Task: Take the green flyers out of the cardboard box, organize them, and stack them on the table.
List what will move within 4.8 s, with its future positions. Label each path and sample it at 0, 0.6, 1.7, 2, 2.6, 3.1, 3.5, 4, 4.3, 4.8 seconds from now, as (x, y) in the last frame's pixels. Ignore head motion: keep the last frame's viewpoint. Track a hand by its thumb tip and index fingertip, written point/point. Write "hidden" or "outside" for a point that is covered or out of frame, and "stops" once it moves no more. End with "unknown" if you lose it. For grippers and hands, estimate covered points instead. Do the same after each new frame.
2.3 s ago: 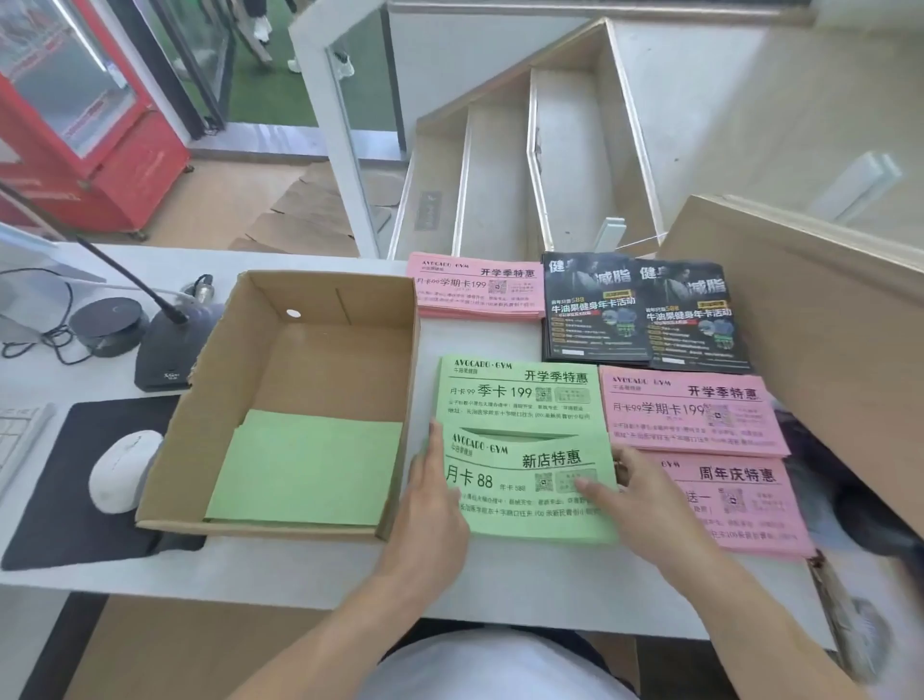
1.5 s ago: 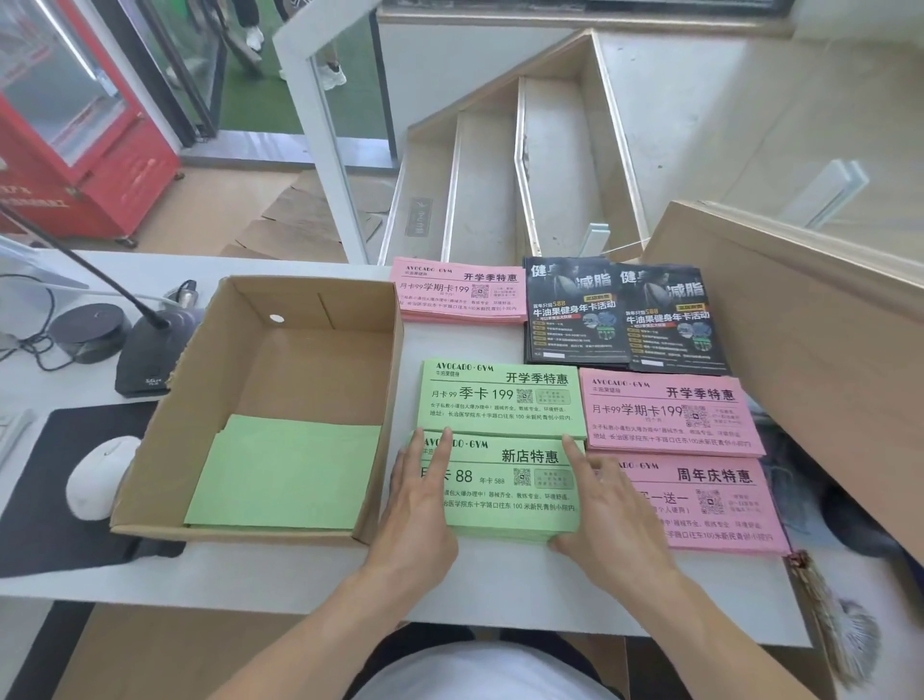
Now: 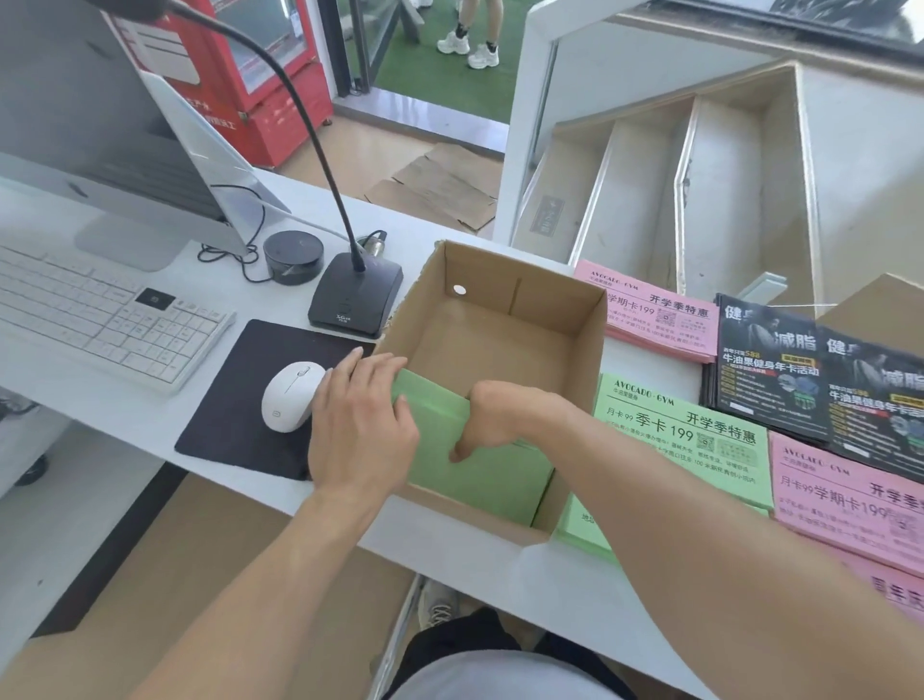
stack of green '365' flyers: (462, 450) (463, 453) (448, 400) (457, 397) (765, 441) (748, 639) (732, 646) (731, 603) (734, 514) (711, 438)
left hand: (393, 402)/(397, 362) (397, 402)/(401, 360) (471, 477)/(428, 352) (475, 470)/(417, 353) (682, 450)/(718, 433) (675, 615)/(702, 601) (695, 646)/(662, 571) (662, 565)/(650, 512) (669, 476)/(658, 414) (646, 400)/(649, 338)
right hand: (453, 454)/(479, 428) (449, 461)/(470, 431) (431, 384)/(453, 375) (472, 381)/(467, 379) (795, 474)/(825, 372) (799, 690)/(821, 674) (781, 691)/(803, 669) (821, 634)/(834, 598) (813, 533)/(859, 487) (764, 448)/(803, 416)

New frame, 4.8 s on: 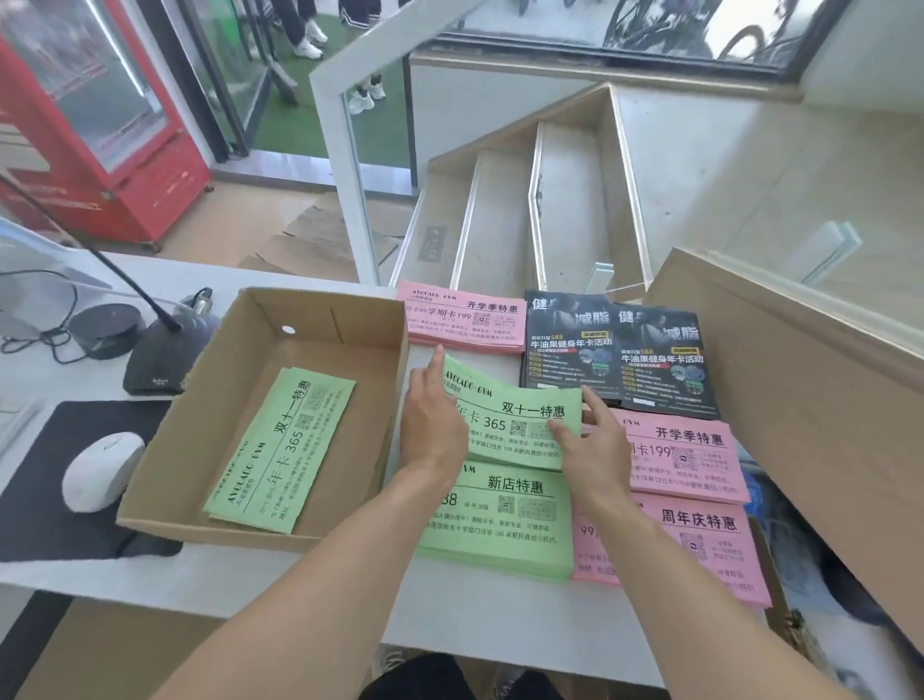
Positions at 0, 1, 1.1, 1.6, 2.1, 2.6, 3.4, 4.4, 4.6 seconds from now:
stack of green '365' flyers: (282, 449) (282, 449) (282, 449) (282, 449) (285, 450) (296, 450) (507, 551) (518, 552) (508, 526)
left hand: (443, 397)/(433, 341) (444, 438)/(462, 361) (443, 436)/(462, 362) (430, 400)/(428, 327) (192, 466)/(194, 404) (202, 462)/(178, 397) (435, 558)/(439, 537) (443, 535)/(424, 462) (416, 505)/(448, 416)
right hand: (552, 418)/(582, 382) (526, 456)/(570, 401) (525, 466)/(568, 407) (501, 382)/(514, 338) (298, 431)/(243, 421) (302, 461)/(266, 419) (567, 563)/(566, 543) (587, 539)/(586, 521) (556, 511)/(561, 483)

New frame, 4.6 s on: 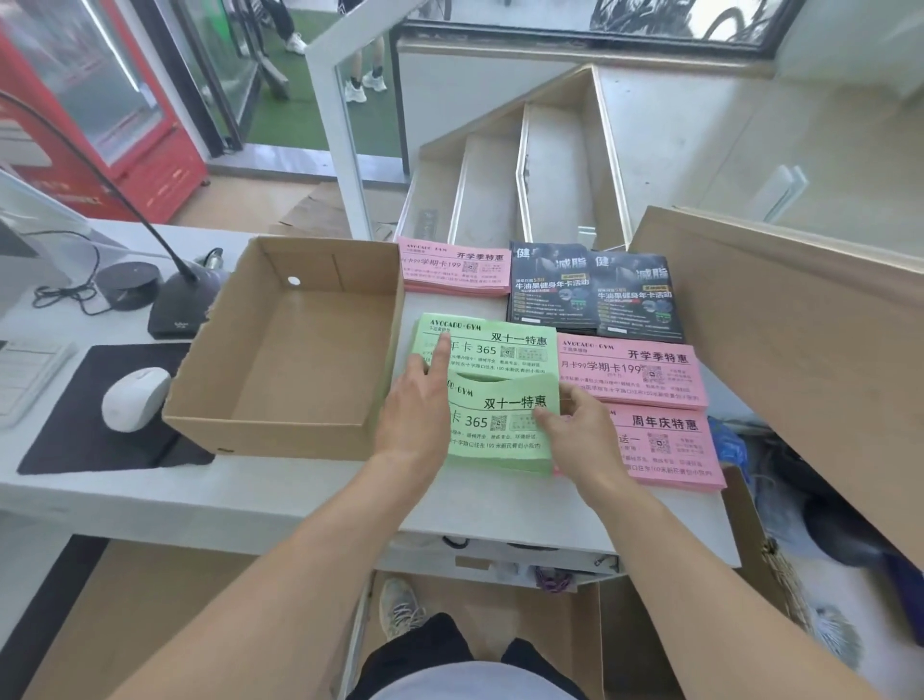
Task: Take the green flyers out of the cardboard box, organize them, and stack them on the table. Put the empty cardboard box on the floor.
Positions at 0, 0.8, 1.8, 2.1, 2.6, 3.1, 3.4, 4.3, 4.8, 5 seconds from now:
shallow brown cardboard box: (296, 343) (296, 343) (296, 343) (296, 343) (300, 339) (250, 335) (159, 535) hidden hidden hidden
stack of green '365' flyers: (494, 417) (482, 417) (485, 413) (475, 416) (475, 416) (475, 416) (475, 416) hidden hidden hidden
left hand: (414, 402)/(439, 325) (417, 427)/(447, 355) (415, 423)/(440, 354) (448, 418)/(462, 341) (248, 389)/(205, 340) (131, 397)/(113, 356) outside unknown
right hand: (536, 409)/(541, 388) (498, 462)/(557, 374) (505, 408)/(555, 361) (514, 384)/(554, 347) (367, 346)/(394, 324) (373, 365)/(353, 338) (281, 501)/(244, 453) outside unknown

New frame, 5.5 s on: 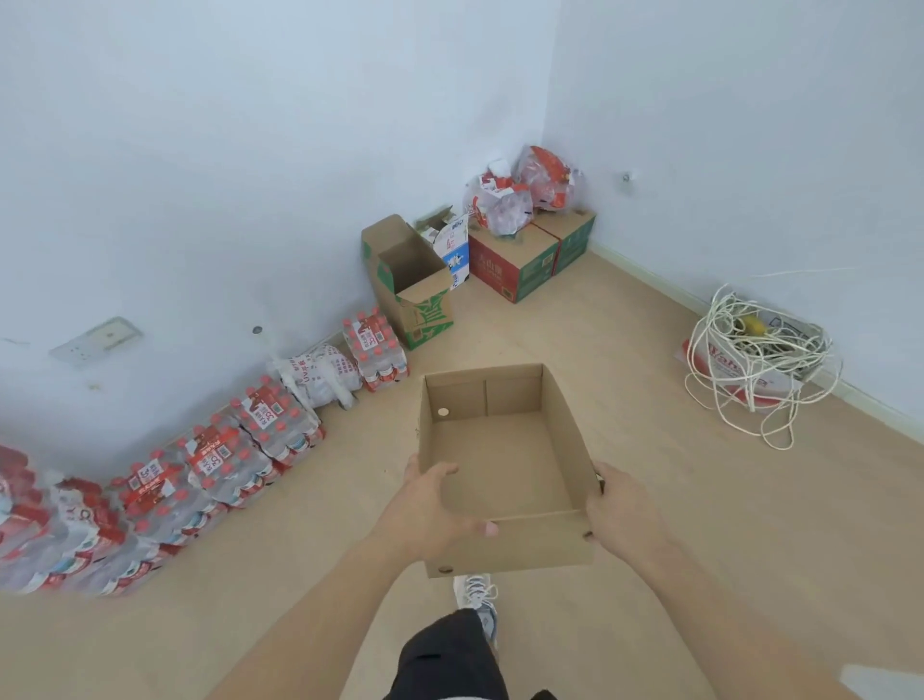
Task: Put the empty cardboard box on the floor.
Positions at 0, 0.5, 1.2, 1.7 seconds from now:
shallow brown cardboard box: (502, 466) (538, 274) (518, 213) (492, 264)
left hand: (500, 527)/(458, 457) (538, 295)/(501, 278) (517, 238)/(515, 242) (505, 276)/(495, 275)
right hand: (594, 494)/(566, 478) (602, 282)/(585, 279) (559, 206)/(546, 210) (524, 267)/(517, 270)

